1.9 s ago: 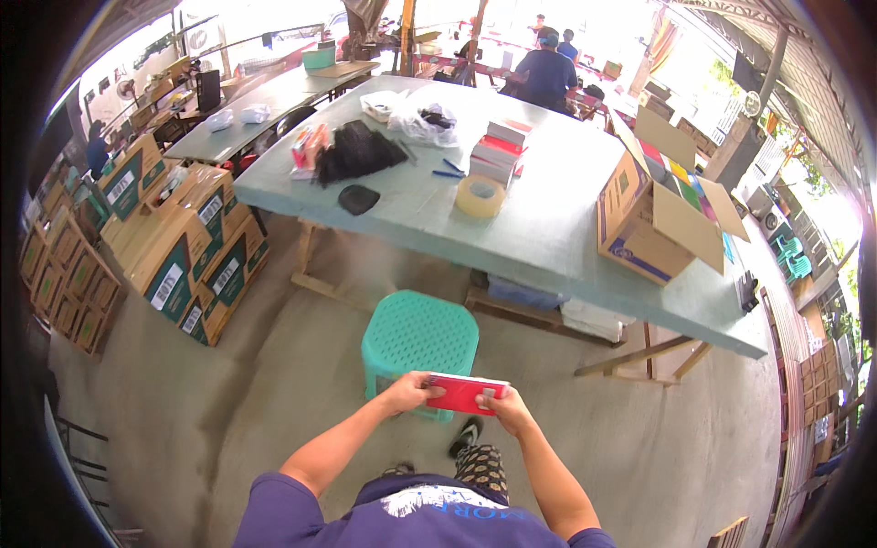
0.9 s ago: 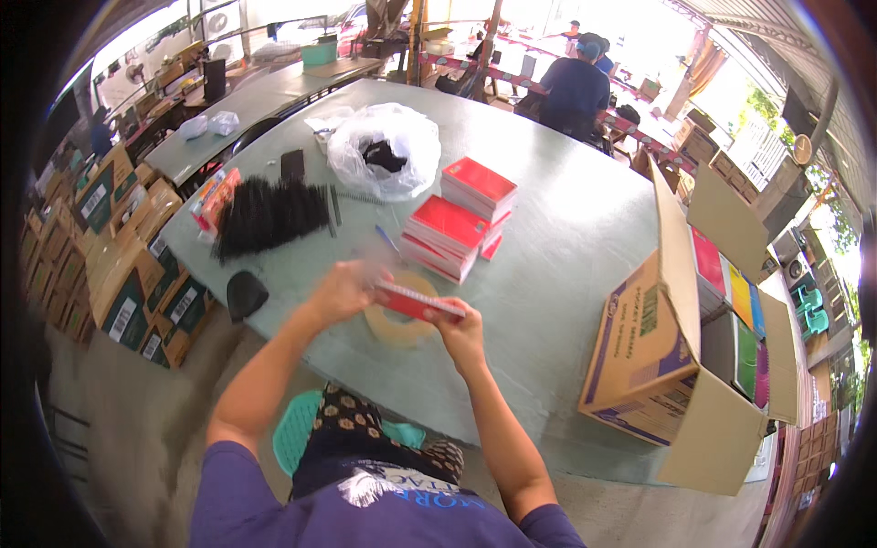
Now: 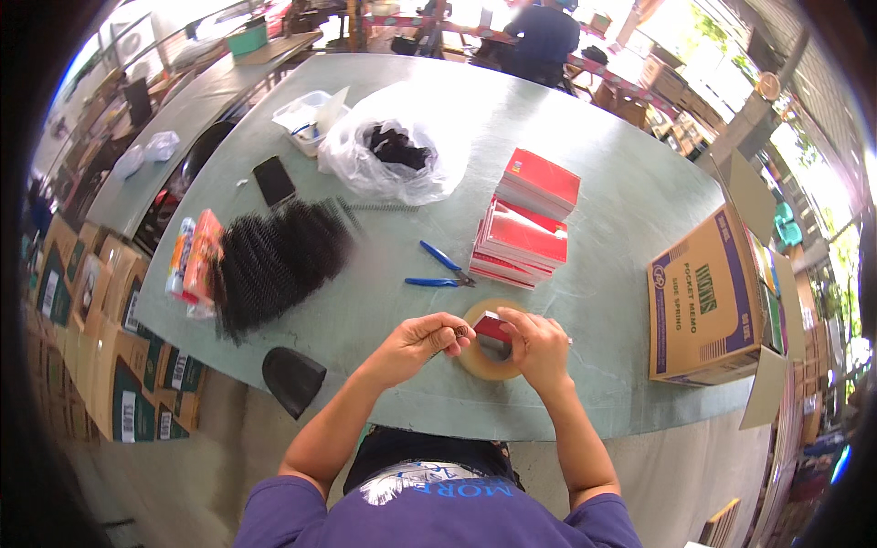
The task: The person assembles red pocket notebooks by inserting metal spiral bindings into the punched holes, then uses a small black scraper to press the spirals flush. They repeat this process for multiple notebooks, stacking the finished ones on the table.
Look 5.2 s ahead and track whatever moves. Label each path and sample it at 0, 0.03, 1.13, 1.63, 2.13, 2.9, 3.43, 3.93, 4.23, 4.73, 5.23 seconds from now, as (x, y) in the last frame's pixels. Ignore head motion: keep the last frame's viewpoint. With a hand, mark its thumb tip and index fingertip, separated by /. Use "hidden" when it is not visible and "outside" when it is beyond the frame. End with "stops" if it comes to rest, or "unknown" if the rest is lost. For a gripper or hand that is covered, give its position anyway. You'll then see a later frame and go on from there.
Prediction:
black rounded scraper: (292, 379) (292, 379) (329, 326) stops
black spiral coil: (441, 351) (442, 354) (395, 390) (453, 322) (460, 322) (455, 321) (462, 323) (459, 318) (461, 319) (447, 315) (421, 316)
left hand: (453, 330)/(469, 336) (454, 334)/(470, 340) (386, 353)/(376, 338) (463, 325)/(458, 311) (471, 323)/(464, 315) (459, 335)/(452, 318) (459, 329)/(467, 318) (464, 323)/(460, 314) (464, 324)/(460, 322) (454, 324)/(447, 309) (463, 325)/(450, 307)
right hand: (508, 328)/(505, 319) (508, 330)/(504, 320) (503, 313)/(499, 305) (493, 309)/(491, 303) (489, 315)/(490, 309) (492, 323)/(492, 312) (482, 329)/(484, 320) (486, 321)/(483, 309) (486, 321)/(481, 311) (476, 318)/(477, 304) (496, 330)/(493, 314)

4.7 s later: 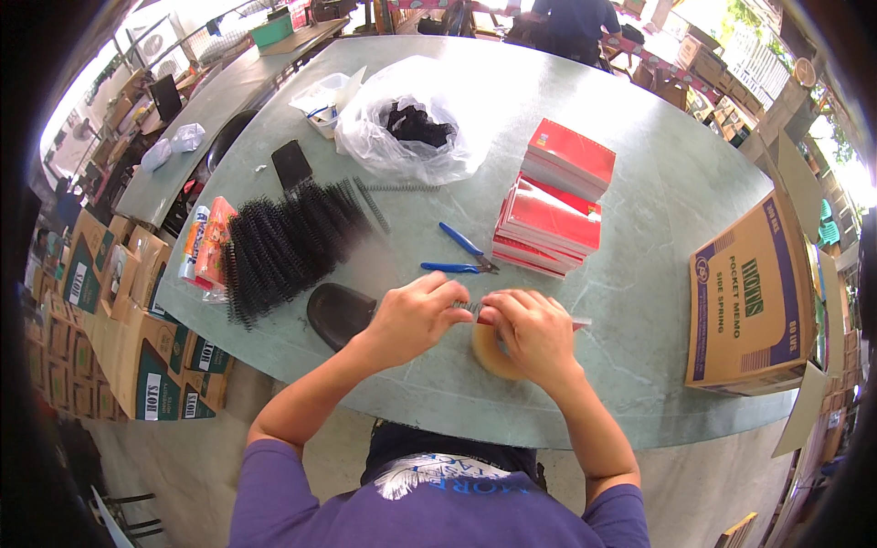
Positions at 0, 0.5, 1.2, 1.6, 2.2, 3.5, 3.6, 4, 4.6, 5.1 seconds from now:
red pocket notebook: (529, 318) (520, 318) (538, 312) (532, 321) (529, 325) (523, 336) (521, 337) (498, 325) (521, 335) (651, 285)
black rounded scraper: (337, 314) (337, 314) (329, 337) (477, 326) (506, 345) (401, 346) stops
black spiral coil: (458, 306) (430, 305) (462, 281) (456, 284) (466, 293) (490, 318) (495, 320) (495, 312) (521, 326) (568, 320)
left hand: (467, 316)/(461, 298) (477, 318)/(464, 297) (352, 337)/(365, 319) (461, 327)/(483, 295) (492, 337)/(522, 313) (537, 349)/(540, 332) (536, 354)/(541, 333) (551, 363)/(563, 350) (571, 367)/(579, 359) (371, 236)/(352, 179)
right hand: (493, 310)/(495, 294) (517, 324)/(515, 306) (544, 325)/(550, 305) (530, 321)/(534, 307) (523, 340)/(524, 321) (538, 353)/(541, 334) (540, 353)/(539, 337) (547, 358)/(544, 343) (564, 358)/(568, 352) (649, 328)/(654, 306)

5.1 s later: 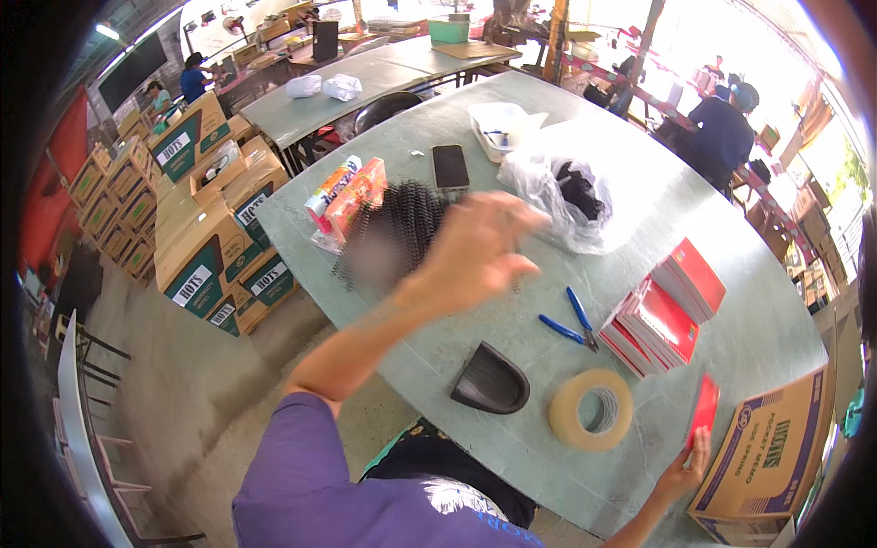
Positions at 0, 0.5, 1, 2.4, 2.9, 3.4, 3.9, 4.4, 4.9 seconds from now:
red pocket notebook: (703, 411) (677, 432) stops
red pocket notebook: hidden hidden hidden (619, 393) (611, 395) (606, 385) (603, 387) (605, 383) (613, 394)
black rounded scraper: (491, 381) (491, 381) (491, 381) (513, 345) (523, 309) (528, 276) stops
blue-handled pliers: (573, 323) (573, 323) (573, 323) (573, 323) (577, 319) (598, 314) stops
pile of black spiral coils: (395, 230) (395, 230) (413, 232) (425, 229) stops
black spiral coil: (628, 413) (668, 423) stops
black spiral coil: hidden hidden hidden hidden (456, 321) (555, 335) (522, 363) (563, 361) (581, 364)
left hand: (530, 272)/(543, 217) (348, 219)/(333, 203) (350, 217)/(325, 214) (509, 382)/(521, 362) (504, 344)/(529, 325) (562, 348)/(571, 339) (514, 386)/(534, 365) (566, 369)/(571, 357) (590, 372)/(596, 354)
right hand: (685, 447)/(697, 430) (486, 280)/(508, 240) (448, 248)/(466, 223) (612, 385)/(618, 383) (602, 391)/(608, 383) (595, 379)/(594, 367) (594, 379)/(597, 370) (600, 375)/(598, 363) (589, 378)/(588, 366)

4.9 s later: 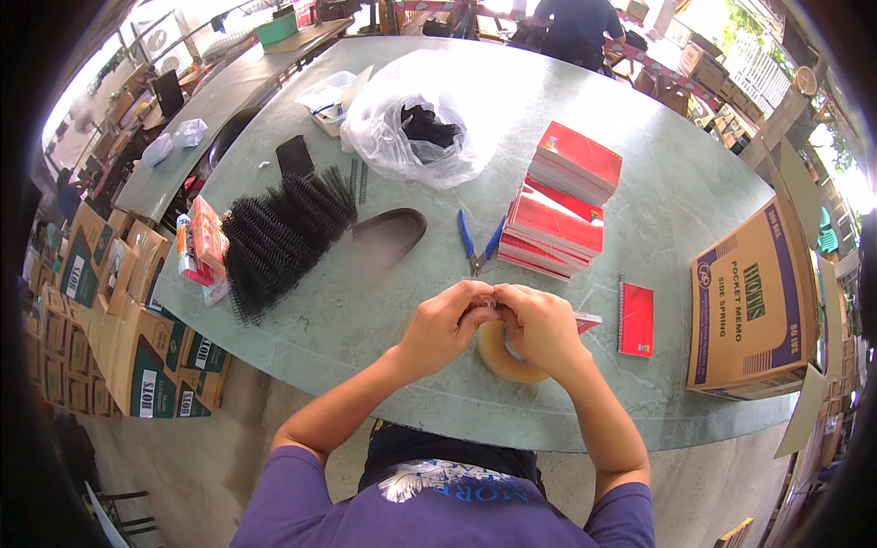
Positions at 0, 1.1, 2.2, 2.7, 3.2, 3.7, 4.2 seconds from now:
black rounded scraper: (388, 237) (388, 237) (479, 293) (483, 294) (506, 286) (539, 338) (420, 333)
black spiral coil: (480, 303) (475, 303) (489, 286) (501, 291) (514, 300) (488, 280) (499, 290)
left hand: (495, 307)/(493, 285) (466, 320)/(460, 305) (459, 291)/(474, 260) (470, 278)/(483, 253) (488, 268)/(503, 239) (532, 313)/(557, 289) (424, 321)/(436, 299)
right hand: (502, 311)/(495, 299) (500, 310)/(505, 295) (542, 317)/(547, 307) (537, 307)/(543, 297) (531, 320)/(534, 306) (533, 320)/(531, 303) (534, 313)/(532, 293)

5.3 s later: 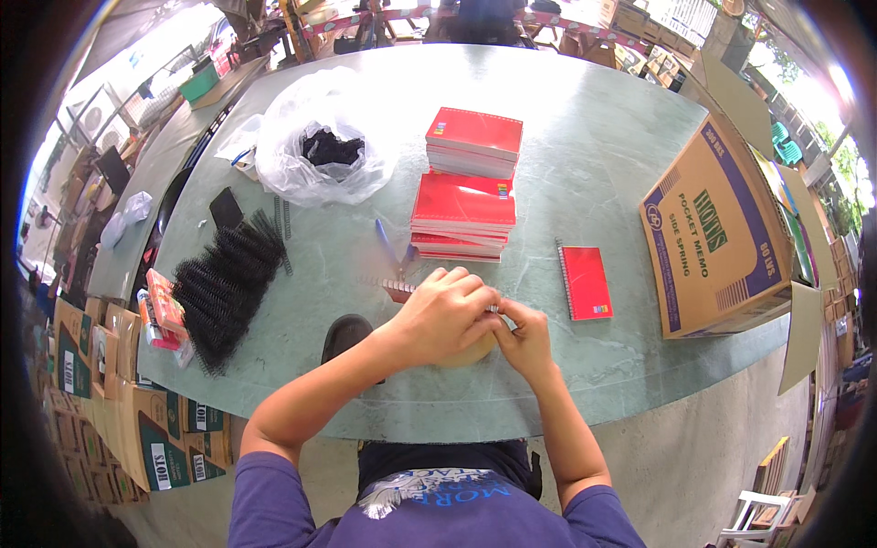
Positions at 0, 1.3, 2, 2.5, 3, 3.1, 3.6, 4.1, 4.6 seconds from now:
red pocket notebook: (436, 300) (594, 271) (581, 282) stops
red pocket notebook: hidden hidden (464, 199) (464, 200) (465, 202) (476, 205) (452, 276) (456, 293) (453, 289)
roll of clear tape: (454, 326) (463, 322) (461, 310) (452, 310) (444, 307) stops
black spiral coil: (428, 292) (575, 266) (560, 282) stops
black spiral coil: (286, 219) (286, 219) (286, 219) (286, 219) (295, 220) (299, 223) (331, 245) (391, 285) (382, 286)
left hand: (487, 321)/(488, 301) (469, 321)/(474, 289) (435, 356)/(440, 325) (426, 316)/(422, 292) (320, 241)/(319, 235) (336, 254)/(339, 245) (378, 282)/(379, 252) (408, 289)/(397, 282) (401, 296)/(387, 277)
right hand: (484, 319)/(483, 300) (595, 279)/(606, 266) (559, 294)/(576, 269) (460, 216)/(460, 197) (457, 232)/(455, 207) (468, 229)/(465, 208) (450, 274)/(444, 266) (446, 294)/(433, 283) (421, 286)/(425, 270)

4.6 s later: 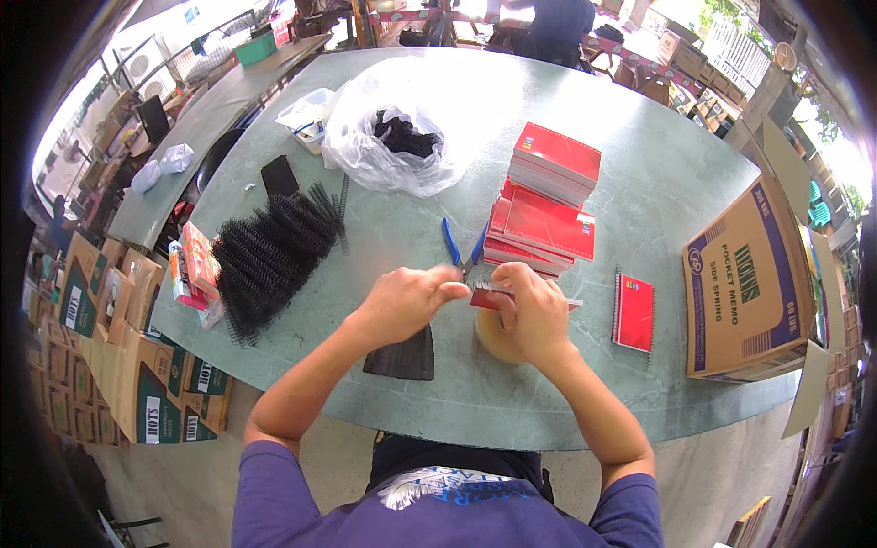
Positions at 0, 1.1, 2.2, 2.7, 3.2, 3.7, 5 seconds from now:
black rounded scraper: (401, 349) (446, 285) (443, 359) (446, 365) (481, 304) (469, 318) (409, 328)
black spiral coil: (463, 285) (480, 259) (479, 281) (455, 256) (504, 286) (486, 283) (461, 275)
left hand: (471, 298)/(457, 276) (436, 264)/(424, 239) (485, 293)/(478, 277) (472, 348)/(461, 326) (468, 294)/(472, 274) (460, 319)/(468, 294) (465, 279)/(462, 266)
right hand: (491, 290)/(498, 276) (535, 297)/(537, 282) (532, 306)/(532, 295) (532, 304)/(531, 289) (530, 296)/(529, 290) (531, 300)/(528, 293) (488, 293)/(492, 275)

